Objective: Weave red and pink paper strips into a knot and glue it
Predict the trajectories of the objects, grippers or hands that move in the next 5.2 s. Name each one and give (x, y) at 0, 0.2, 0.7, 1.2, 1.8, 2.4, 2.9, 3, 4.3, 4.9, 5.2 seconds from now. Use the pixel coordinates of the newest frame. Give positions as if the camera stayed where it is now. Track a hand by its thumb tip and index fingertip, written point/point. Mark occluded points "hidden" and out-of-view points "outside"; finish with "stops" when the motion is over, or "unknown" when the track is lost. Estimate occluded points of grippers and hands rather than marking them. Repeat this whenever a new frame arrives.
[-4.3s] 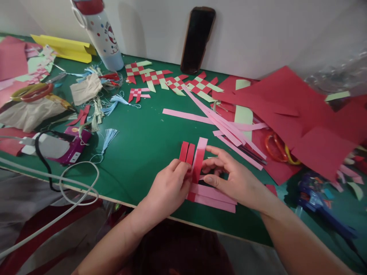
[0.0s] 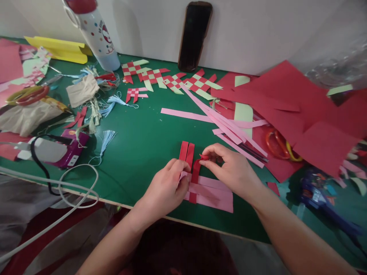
red and pink woven paper strips: (196, 182) (196, 182) (194, 181) (196, 182) (194, 181) (196, 182) (196, 184) (198, 185) (192, 181) (190, 179) (189, 178)
left hand: (183, 175)/(189, 175) (182, 175)/(189, 175) (184, 176)/(190, 175) (186, 181)/(197, 181) (185, 185)/(199, 183) (186, 188)/(193, 174) (194, 201)/(196, 183) (194, 199)/(197, 183) (190, 231)/(194, 199) (189, 231)/(189, 197) (189, 232)/(189, 197)
right hand: (202, 159)/(204, 158) (207, 160)/(205, 159) (216, 202)/(208, 204) (214, 205)/(206, 206) (214, 200)/(209, 203) (201, 160)/(198, 146) (201, 159)/(199, 148) (206, 157)/(203, 145) (203, 214)/(195, 196) (198, 199)/(194, 187) (200, 195)/(193, 184)

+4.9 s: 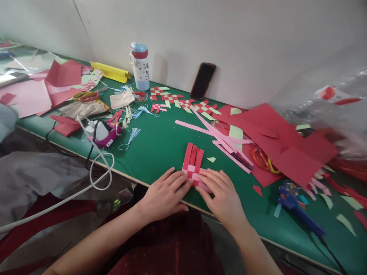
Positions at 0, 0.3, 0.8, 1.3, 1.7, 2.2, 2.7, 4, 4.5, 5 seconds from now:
left hand: (189, 211)/(192, 182) (189, 211)/(192, 182) (193, 211)/(195, 182) (193, 211)/(195, 183) (193, 210)/(195, 183) (195, 182)/(201, 167) (198, 190)/(202, 163) (204, 153)/(199, 151) (205, 144)/(202, 139) (193, 211)/(200, 190)
right hand: (199, 185)/(196, 177) (201, 181)/(196, 174) (207, 168)/(204, 164) (211, 172)/(211, 174) (216, 175)/(215, 177) (214, 183)/(212, 169) (199, 198)/(203, 173) stops

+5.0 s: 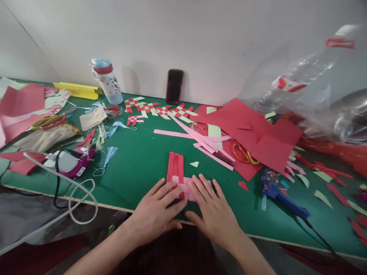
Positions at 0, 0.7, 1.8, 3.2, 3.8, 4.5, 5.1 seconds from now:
red and pink woven paper strips: (179, 182) (179, 182) (182, 181) (173, 173) (177, 181) stops
left hand: (183, 228)/(186, 202) (182, 232)/(185, 198) (184, 228)/(188, 190) (181, 225)/(184, 192) (171, 235)/(174, 196) (174, 231)/(174, 192) (171, 176)/(183, 172)
right hand: (187, 210)/(189, 182) (188, 210)/(189, 181) (195, 177)/(196, 158) (169, 186)/(163, 167) (184, 209)/(182, 183) (183, 211)/(183, 183) (181, 211)/(181, 182)

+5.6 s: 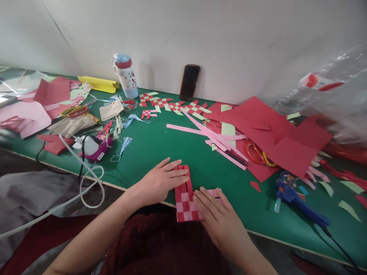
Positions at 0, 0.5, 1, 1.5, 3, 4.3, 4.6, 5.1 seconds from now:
red and pink woven paper strips: (188, 202) (199, 201) (205, 185) (203, 186) (195, 189) (200, 186) (207, 146) (189, 167)
left hand: (166, 183)/(189, 179) (189, 200)/(201, 191) (206, 194)/(205, 200) (205, 196)/(203, 200) (196, 197)/(194, 205) (195, 197)/(195, 195) (172, 163)/(173, 146) (184, 192)/(188, 176)
right hand: (205, 213)/(191, 199) (219, 204)/(199, 193) (218, 191)/(215, 197) (213, 200)/(219, 204) (208, 195)/(230, 207) (200, 195)/(209, 207) (212, 153)/(214, 158) (205, 170)/(198, 164)

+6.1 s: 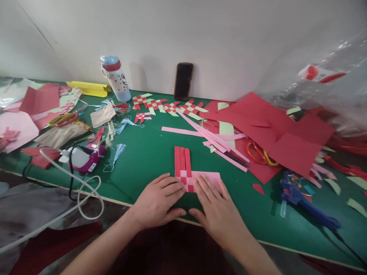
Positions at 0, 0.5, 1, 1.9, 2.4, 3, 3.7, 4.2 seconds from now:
left hand: (186, 213)/(187, 191) (173, 223)/(178, 193) (177, 220)/(179, 191) (178, 206)/(178, 185) (183, 195)/(173, 169) stops
right hand: (192, 206)/(192, 181) (196, 207)/(201, 179) (198, 208)/(203, 179) (174, 157)/(172, 145) stops

